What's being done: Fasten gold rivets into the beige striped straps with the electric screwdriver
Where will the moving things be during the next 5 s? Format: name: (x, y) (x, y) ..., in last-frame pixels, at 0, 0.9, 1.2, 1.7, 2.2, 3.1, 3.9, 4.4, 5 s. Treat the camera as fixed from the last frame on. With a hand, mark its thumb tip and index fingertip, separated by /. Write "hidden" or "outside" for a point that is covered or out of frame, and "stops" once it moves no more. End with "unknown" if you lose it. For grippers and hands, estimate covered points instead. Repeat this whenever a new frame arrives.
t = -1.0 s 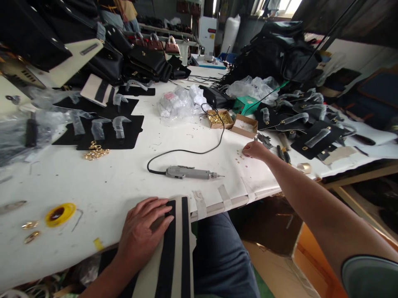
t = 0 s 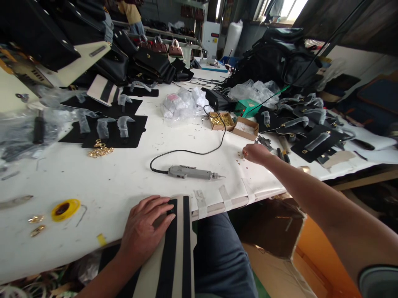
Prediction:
beige panel with black stripes: (172, 251) (171, 254) (172, 254) (172, 254) (172, 256) (168, 262) (174, 265) (173, 270) (173, 269)
right hand: (246, 154)/(245, 155) (250, 155)/(249, 155) (249, 155)/(248, 156) (247, 157)/(245, 158) (246, 159)/(244, 160) (245, 156)/(245, 158) (174, 212)/(175, 215) (175, 213)/(177, 215) (175, 212)/(179, 215)

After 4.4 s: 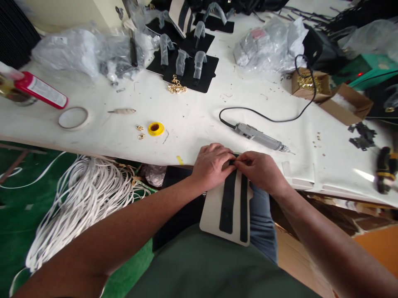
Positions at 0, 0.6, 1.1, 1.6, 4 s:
grey electric screwdriver: (261, 138) (261, 138) (261, 138) (261, 128) (287, 137)
right hand: (237, 162)/(236, 165) (236, 162)/(238, 165) (240, 159)/(240, 165) (263, 136)/(262, 134) (250, 148)/(249, 149)

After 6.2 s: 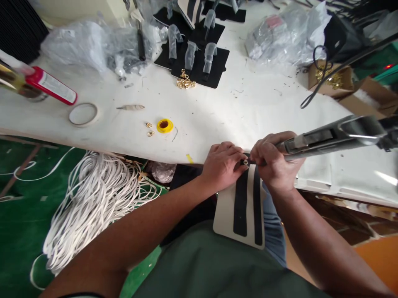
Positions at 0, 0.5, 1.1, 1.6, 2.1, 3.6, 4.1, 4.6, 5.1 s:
grey electric screwdriver: (317, 141) (321, 144) (322, 147) (327, 145) (302, 143) (346, 117) (310, 119) (306, 127) (306, 127)
left hand: (247, 166)/(246, 160) (247, 166)/(247, 160) (246, 167)/(248, 161) (246, 167)/(248, 162) (246, 167)/(248, 160) (245, 167)/(249, 160) (245, 166)/(249, 160) (244, 165)/(249, 151) (242, 163)/(235, 145)
right hand: (261, 143)/(267, 153) (263, 146)/(271, 155) (266, 150)/(271, 155) (270, 149)/(274, 155) (260, 154)/(262, 159) (324, 110)/(305, 126) (302, 114)/(301, 124) (269, 174)/(269, 169) (261, 182)/(252, 184)

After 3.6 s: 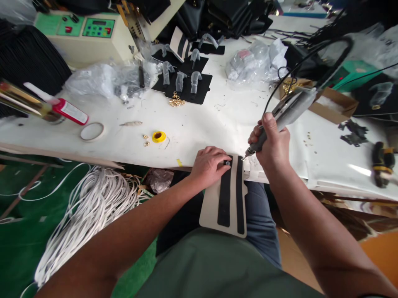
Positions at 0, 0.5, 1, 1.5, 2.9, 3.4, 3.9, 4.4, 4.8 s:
grey electric screwdriver: (283, 118) (278, 123) (277, 130) stops
left hand: (228, 167)/(230, 161) (227, 166)/(231, 160) (227, 166)/(230, 153) (226, 164)/(218, 149) (227, 166)/(222, 145) (225, 165)/(220, 144) (220, 170)/(218, 167) (213, 172)/(221, 175) (216, 174)/(222, 176)
right hand: (266, 114)/(262, 127) (270, 119)/(273, 128) (245, 169)/(246, 166) (238, 177)/(233, 181) (235, 164)/(230, 165) (261, 159)/(257, 159) (246, 160)/(243, 160) (232, 167)/(228, 166) (228, 168)/(224, 170)

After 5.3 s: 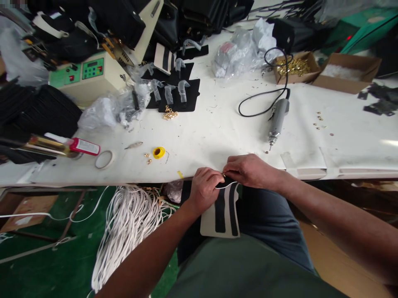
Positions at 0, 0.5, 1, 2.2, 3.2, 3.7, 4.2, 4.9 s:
beige panel with black stripes: (220, 209) (244, 230) (270, 270) (266, 271) (248, 238) (236, 230) (242, 240) (230, 224)
gold rivet fitting: (224, 175) (241, 212) (267, 242) (267, 239) (249, 222) hidden hidden hidden
left hand: (218, 183)/(223, 184) (233, 218)/(241, 226) (251, 262)/(258, 272) (257, 262)/(264, 272) (247, 232)/(247, 232) (248, 186)/(241, 176) (253, 184)/(245, 173) (237, 180)/(231, 173)
right hand: (228, 174)/(226, 177) (244, 218)/(236, 211) (273, 251)/(264, 238) (273, 257)/(261, 246) (257, 238)/(249, 228) (259, 196)/(254, 192) (259, 188)/(253, 187) (242, 185)/(238, 182)

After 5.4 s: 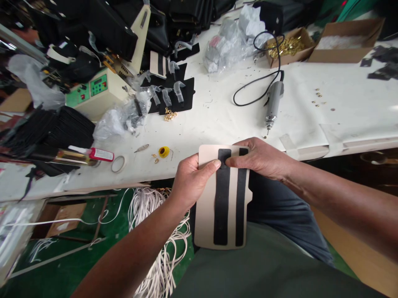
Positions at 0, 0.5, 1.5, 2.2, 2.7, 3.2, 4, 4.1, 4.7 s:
beige panel with black stripes: (222, 199) (225, 198) (219, 165) (217, 162) (215, 160) (216, 157) (215, 161) (214, 161) (212, 165)
left hand: (223, 163)/(220, 159) (222, 158)/(221, 156) (217, 154)/(215, 145) (217, 150)/(217, 146) (217, 149)/(217, 145) stops
right hand: (228, 166)/(231, 165) (225, 160)/(226, 160) (220, 148)/(222, 151) (220, 142)/(219, 138) (269, 135)/(269, 137) (288, 155)/(287, 157) (343, 141)/(337, 144) (342, 121)/(338, 122) (330, 100)/(326, 102)

